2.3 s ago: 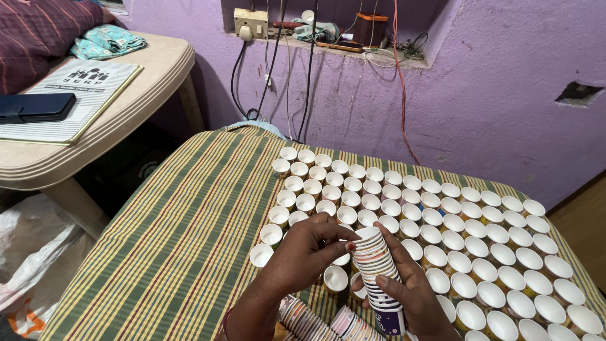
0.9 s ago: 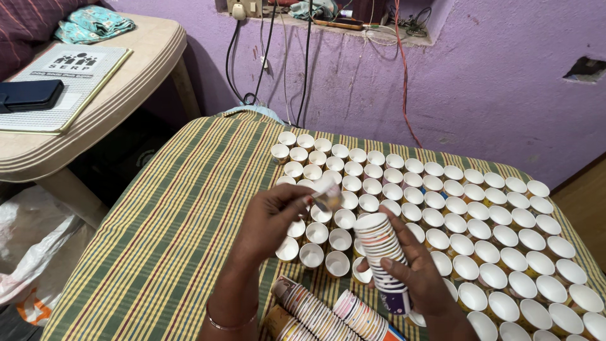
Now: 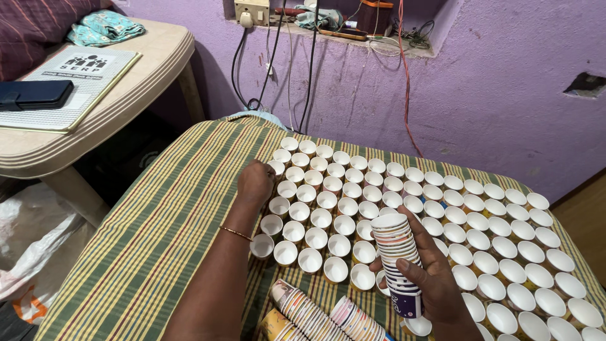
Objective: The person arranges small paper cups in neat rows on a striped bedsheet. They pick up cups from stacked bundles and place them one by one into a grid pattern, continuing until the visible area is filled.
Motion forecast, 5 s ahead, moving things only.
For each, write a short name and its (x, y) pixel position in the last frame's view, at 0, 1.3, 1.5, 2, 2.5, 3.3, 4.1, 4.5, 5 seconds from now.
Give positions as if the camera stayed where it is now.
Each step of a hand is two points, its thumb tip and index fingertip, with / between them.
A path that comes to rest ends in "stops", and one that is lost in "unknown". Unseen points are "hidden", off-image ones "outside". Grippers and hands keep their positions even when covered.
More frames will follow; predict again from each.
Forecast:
stack of paper cups with purple base: (399, 264) (381, 268) (379, 270) (375, 271) (373, 273) (374, 273) (374, 270) (375, 268) (378, 265)
small olive-patterned paper cup: hidden hidden hidden (360, 229) (357, 231) (308, 197) (252, 191) (259, 185) (266, 185)
left hand: (272, 175)/(271, 174) (321, 227)/(317, 208) (342, 247)/(340, 222) (348, 242)/(353, 239) (349, 245)/(347, 242) (304, 204)/(300, 198) (260, 199)/(247, 197) (266, 195)/(253, 191) (271, 194)/(260, 194)
right hand: (398, 262)/(401, 210) (378, 267)/(380, 216) (375, 268)/(377, 217) (370, 268)/(374, 219) (368, 272)/(370, 221) (367, 274)/(367, 222) (368, 269)/(370, 221) (370, 265)/(373, 218) (374, 263)/(376, 216)

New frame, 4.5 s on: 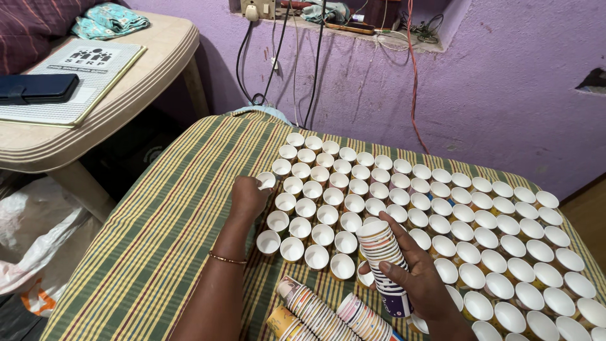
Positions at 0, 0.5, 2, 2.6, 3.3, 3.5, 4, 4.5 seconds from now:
stack of paper cups with purple base: (384, 268) (388, 265) (378, 276) (376, 276) (375, 279) (375, 275) stops
small yellow paper cup: hidden hidden (367, 240) (363, 237) (359, 235) (339, 215) (256, 190) (264, 200)
left hand: (272, 191)/(259, 187) (277, 191)/(265, 190) (348, 256)/(353, 241) (349, 248)/(352, 244) (342, 235)/(346, 229) (320, 220)/(324, 214) (256, 199)/(255, 194) (262, 208)/(261, 202)
right hand: (380, 265)/(382, 217) (384, 263)/(386, 215) (371, 277)/(371, 224) (369, 276)/(369, 225) (367, 276)/(368, 227) (367, 274)/(368, 223) stops

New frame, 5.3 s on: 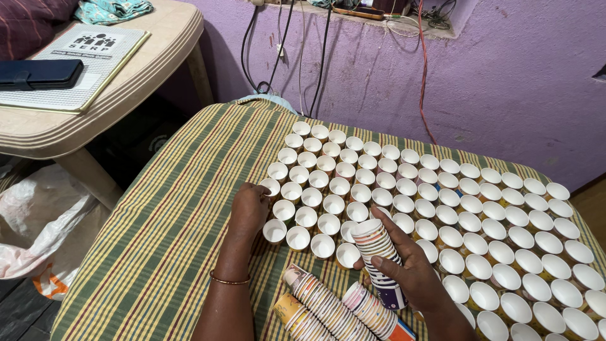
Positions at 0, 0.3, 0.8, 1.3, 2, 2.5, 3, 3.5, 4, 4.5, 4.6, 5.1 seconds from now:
small yellow patterned paper cup: hidden hidden (367, 228) (370, 226) (371, 229) (374, 228) (372, 224) (367, 221) (258, 197) (261, 207) stops
left hand: (268, 199)/(266, 193) (279, 192)/(274, 179) (350, 237)/(359, 227) (352, 238)/(363, 231) (352, 241)/(363, 235) (353, 240)/(365, 233) (349, 237)/(361, 234) (355, 231)/(350, 225) (260, 211)/(250, 206) (259, 222)/(254, 216) stops

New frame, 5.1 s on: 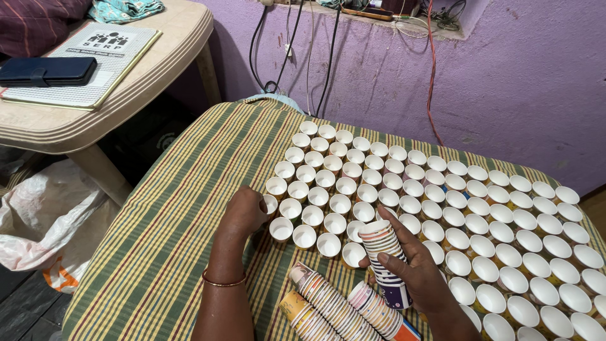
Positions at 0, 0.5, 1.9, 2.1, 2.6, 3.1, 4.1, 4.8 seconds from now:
small orange-brown paper cup: hidden hidden (374, 223) (374, 224) (375, 222) (321, 193) (255, 224) (257, 224)
left hand: (264, 218)/(261, 212) (264, 216)/(262, 211) (355, 236)/(360, 230) (357, 235)/(360, 230) (357, 234)/(368, 229) (308, 200)/(311, 183) (258, 242)/(247, 216) (264, 244)/(249, 214)

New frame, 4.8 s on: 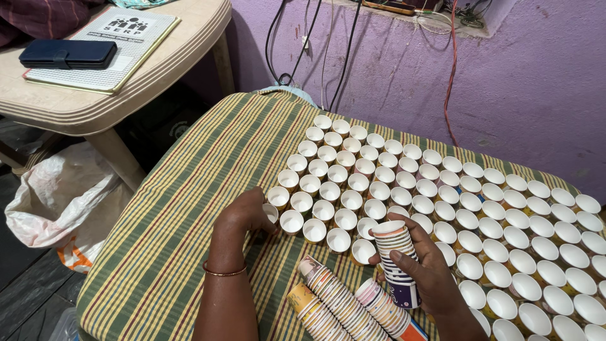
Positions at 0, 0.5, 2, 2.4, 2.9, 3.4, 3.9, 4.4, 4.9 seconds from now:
stack of paper cups with purple base: (398, 263) (397, 264) (393, 266) (394, 271) (418, 262) (423, 258) (428, 256) stops
small peach paper cup: hidden hidden (388, 230) (378, 212) (344, 178) (295, 124) (298, 113) (307, 117) (307, 117)
left hand: (275, 235)/(261, 205) (276, 238)/(261, 204) (372, 239)/(370, 233) (360, 214)/(356, 212) (326, 178)/(326, 182) (295, 127)/(286, 131) (303, 119)/(290, 113) (297, 121)/(299, 116) (309, 125)/(298, 118)
right hand: (393, 254)/(390, 218) (393, 254)/(390, 219) (391, 257)/(384, 220) (391, 258)/(388, 221) (419, 247)/(413, 208) (425, 244)/(419, 206) (429, 241)/(427, 205) (435, 238)/(434, 205) (433, 239)/(431, 206)

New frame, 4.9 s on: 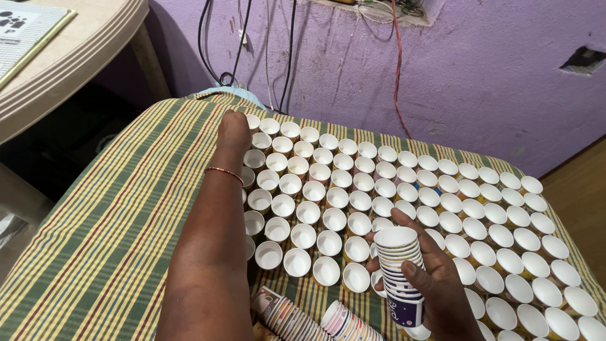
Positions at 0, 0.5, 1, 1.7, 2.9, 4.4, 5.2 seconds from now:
stack of paper cups with purple base: (401, 276) (399, 277) (399, 277) (392, 289) (392, 289) (392, 285) (391, 290)
small tan paper cup: hidden hidden hidden (392, 256) (269, 145) (242, 139) (245, 144)
left hand: (254, 130)/(242, 123) (252, 131)/(242, 126) (245, 132)/(243, 122) (361, 270)/(369, 251) (252, 149)/(254, 138) (232, 150)/(243, 142) (332, 201)/(337, 193)
right hand: (402, 261)/(395, 216) (402, 261)/(394, 217) (398, 263)/(393, 216) (392, 276)/(381, 224) stops

